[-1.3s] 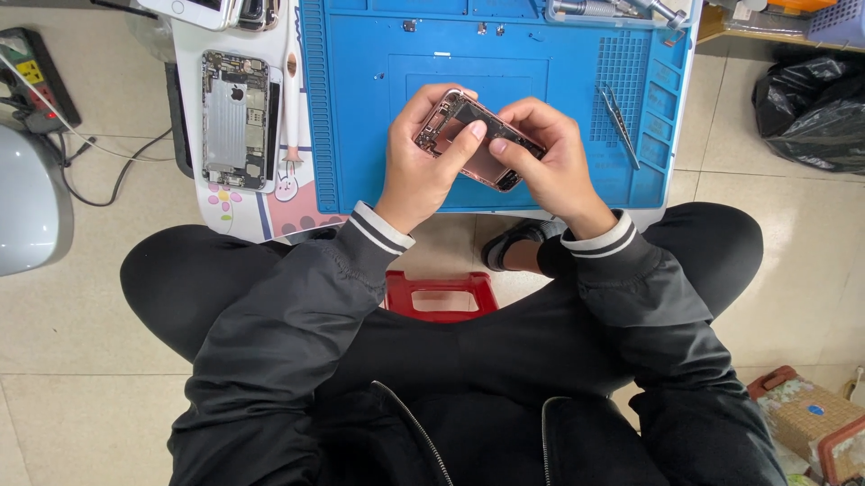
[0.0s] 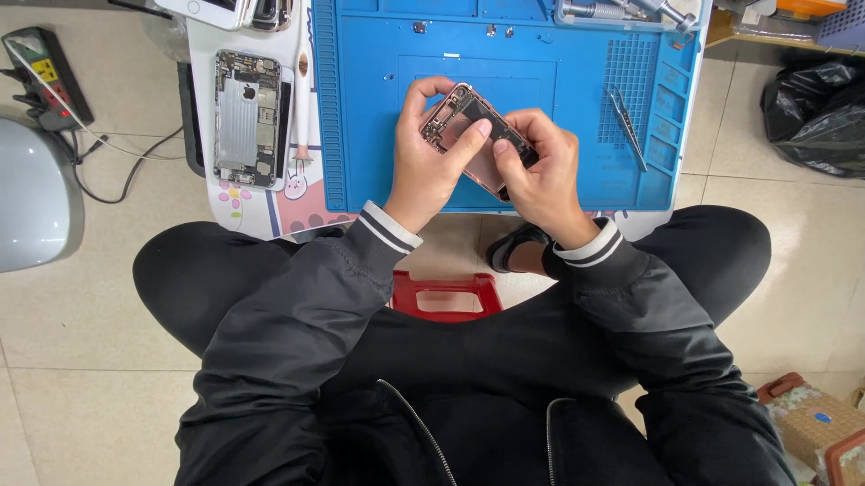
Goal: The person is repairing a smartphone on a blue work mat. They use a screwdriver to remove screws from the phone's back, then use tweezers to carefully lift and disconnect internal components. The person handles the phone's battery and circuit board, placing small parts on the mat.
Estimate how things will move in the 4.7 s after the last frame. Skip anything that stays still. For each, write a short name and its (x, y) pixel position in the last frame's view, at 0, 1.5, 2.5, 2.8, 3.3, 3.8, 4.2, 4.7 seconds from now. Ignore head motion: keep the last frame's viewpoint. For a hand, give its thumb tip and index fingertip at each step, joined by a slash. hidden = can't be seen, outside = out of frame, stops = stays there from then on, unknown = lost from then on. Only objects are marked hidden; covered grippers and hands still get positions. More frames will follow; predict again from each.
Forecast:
rose gold opened phone housing: (478, 140) (484, 140) (498, 142) (497, 147) stops
left hand: (486, 124)/(458, 96) (502, 147)/(485, 113) (503, 150)/(499, 93) (498, 155)/(504, 103) (498, 158)/(492, 90) (497, 158)/(490, 96) stops
right hand: (501, 138)/(500, 137) (507, 150)/(506, 142) (513, 154)/(517, 137) (511, 156)/(501, 131) (505, 156)/(503, 145) (505, 154)/(510, 128) (509, 160)/(504, 125) (505, 159)/(500, 129)

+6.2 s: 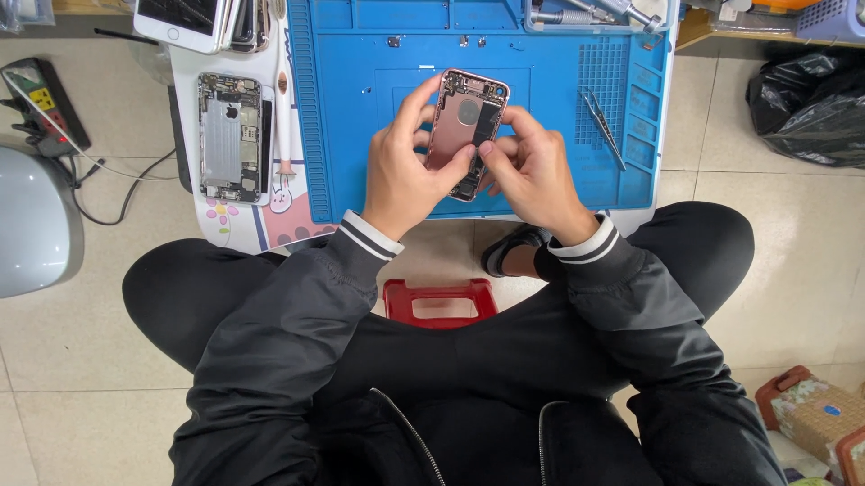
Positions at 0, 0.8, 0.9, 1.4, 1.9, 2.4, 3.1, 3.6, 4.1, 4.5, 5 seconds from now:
rose gold opened phone housing: (465, 134) (440, 138) (443, 141) (449, 155) (443, 152) (454, 150) (457, 150) (458, 151) (460, 142) stops
silver precision screwdriver: (620, 7) (620, 7) (620, 7) (620, 7) (620, 7) (620, 7) (620, 7) (620, 7) outside outside outside
left hand: (471, 150)/(441, 79) (455, 138)/(437, 108) (461, 142)/(439, 109) (469, 159)/(449, 121) (467, 154)/(442, 116) (426, 132)/(417, 90) (431, 137)/(421, 116) (439, 139)/(442, 109) (467, 171)/(460, 134) stops
right hand: (483, 143)/(475, 117) (452, 204)/(465, 109) (452, 213)/(472, 113) (454, 223)/(482, 130) (449, 217)/(475, 131) (475, 192)/(474, 124) (592, 123)/(609, 129) (655, 11)/outside outside outside outside

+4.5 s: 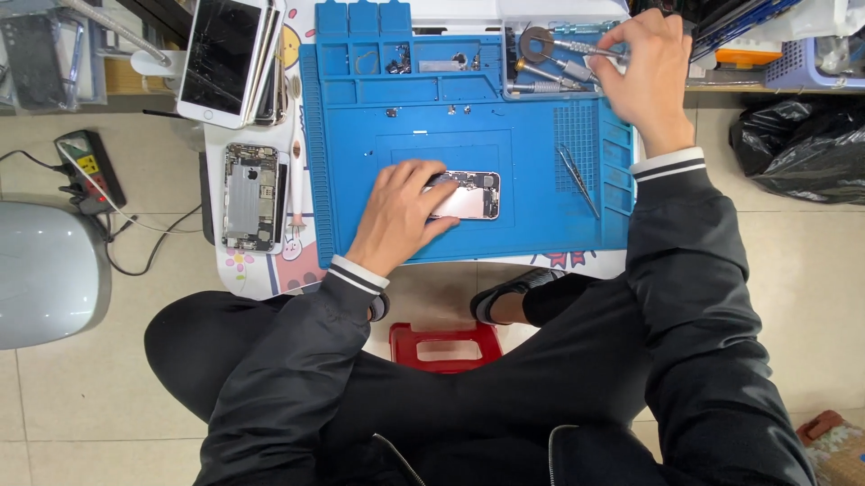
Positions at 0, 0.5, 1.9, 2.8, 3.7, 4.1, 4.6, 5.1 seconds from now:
silver precision screwdriver: (581, 49) (613, 63) (553, 153) (511, 186) stops
left hand: (454, 218)/(451, 186) (452, 217)/(449, 189) (453, 217)/(454, 167) (462, 197)/(467, 184) (464, 201)/(464, 192) (462, 200)/(464, 192) (464, 200)/(466, 192) (468, 203)/(462, 175)
right hand: (595, 54)/(605, 47) (658, 30)/(646, 37) (536, 145)/(534, 155) (519, 177)/(501, 179) stops

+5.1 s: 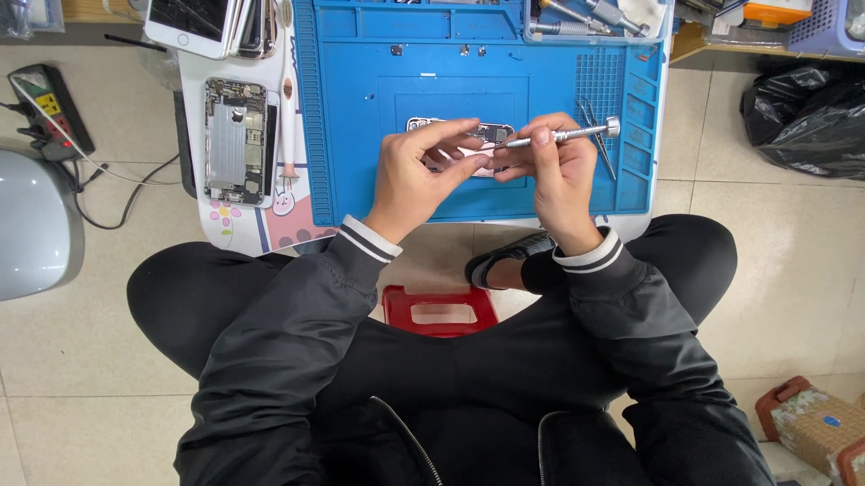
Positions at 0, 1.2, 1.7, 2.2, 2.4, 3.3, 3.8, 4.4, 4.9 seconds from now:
silver precision screwdriver: (558, 135) (496, 110) (493, 111) (483, 106) (483, 106) (471, 110) stops
left hand: (486, 158)/(482, 126) (433, 127)/(431, 145) stops
right hand: (542, 130)/(522, 136) (470, 115)/(497, 140) (466, 117)/(489, 132) (456, 112)/(461, 98) (453, 118)/(484, 45) (478, 96)/(462, 80) (465, 103)/(463, 74) (480, 96)/(460, 76) (473, 97)/(466, 89)

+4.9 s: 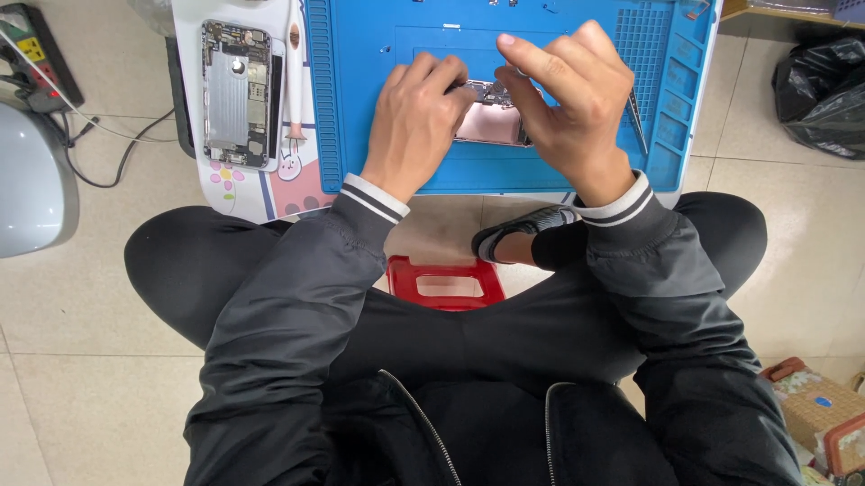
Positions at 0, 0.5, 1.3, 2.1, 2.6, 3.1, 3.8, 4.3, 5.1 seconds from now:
silver precision screwdriver: (511, 69) (519, 75) (643, 67) (602, 80) (626, 74) (608, 72) (590, 121) (581, 127) (580, 125)
left hand: (459, 89)/(455, 111) (461, 87)/(461, 103) (471, 94)/(480, 103) (525, 132)/(521, 113) (519, 124)/(518, 122) (515, 123)/(512, 125) (504, 124)/(502, 132) stops
right hand: (507, 53)/(503, 43) (510, 78)/(522, 41) (616, 73)/(709, 20) (578, 86)/(655, 29) (596, 71)/(692, 28) (578, 79)/(662, 24) (559, 122)/(563, 113) (545, 128)/(553, 117) (546, 126)/(547, 117)

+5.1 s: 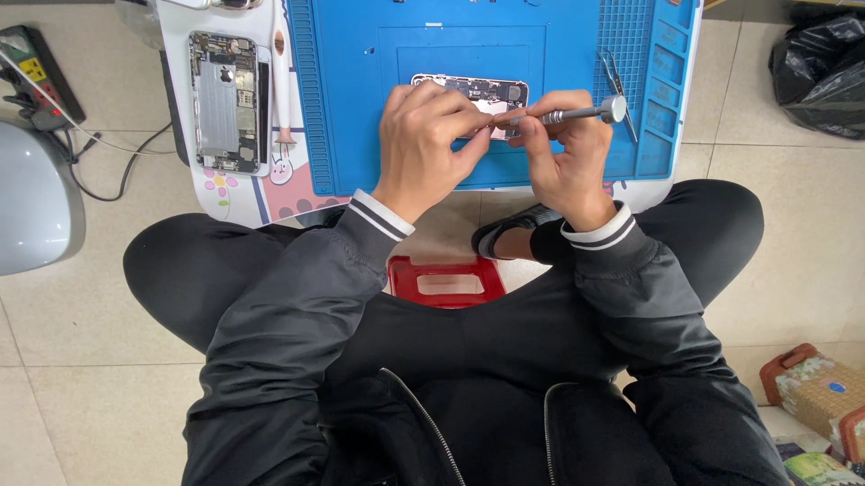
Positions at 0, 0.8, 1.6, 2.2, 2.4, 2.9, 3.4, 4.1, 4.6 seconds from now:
silver precision screwdriver: (561, 116) (570, 108) (618, 76) (609, 112) (597, 120) (583, 113) (638, 37) (668, 21) (658, 47)
left hand: (486, 119)/(489, 122) (495, 121)/(496, 121) (494, 116)/(495, 113) (488, 134)/(488, 137) (498, 140)/(499, 141) (569, 149)/(566, 145) (497, 38)/(503, 33) (509, 61)/(517, 50) (524, 68)/(534, 59)
right hand: (527, 119)/(529, 111) (532, 108)/(537, 102) (591, 90)/(600, 87) (591, 114)/(587, 109) (584, 114)/(572, 113) (577, 110)/(568, 106) (597, 32)/(583, 31) outside/(597, 30) (622, 30)/(599, 53)

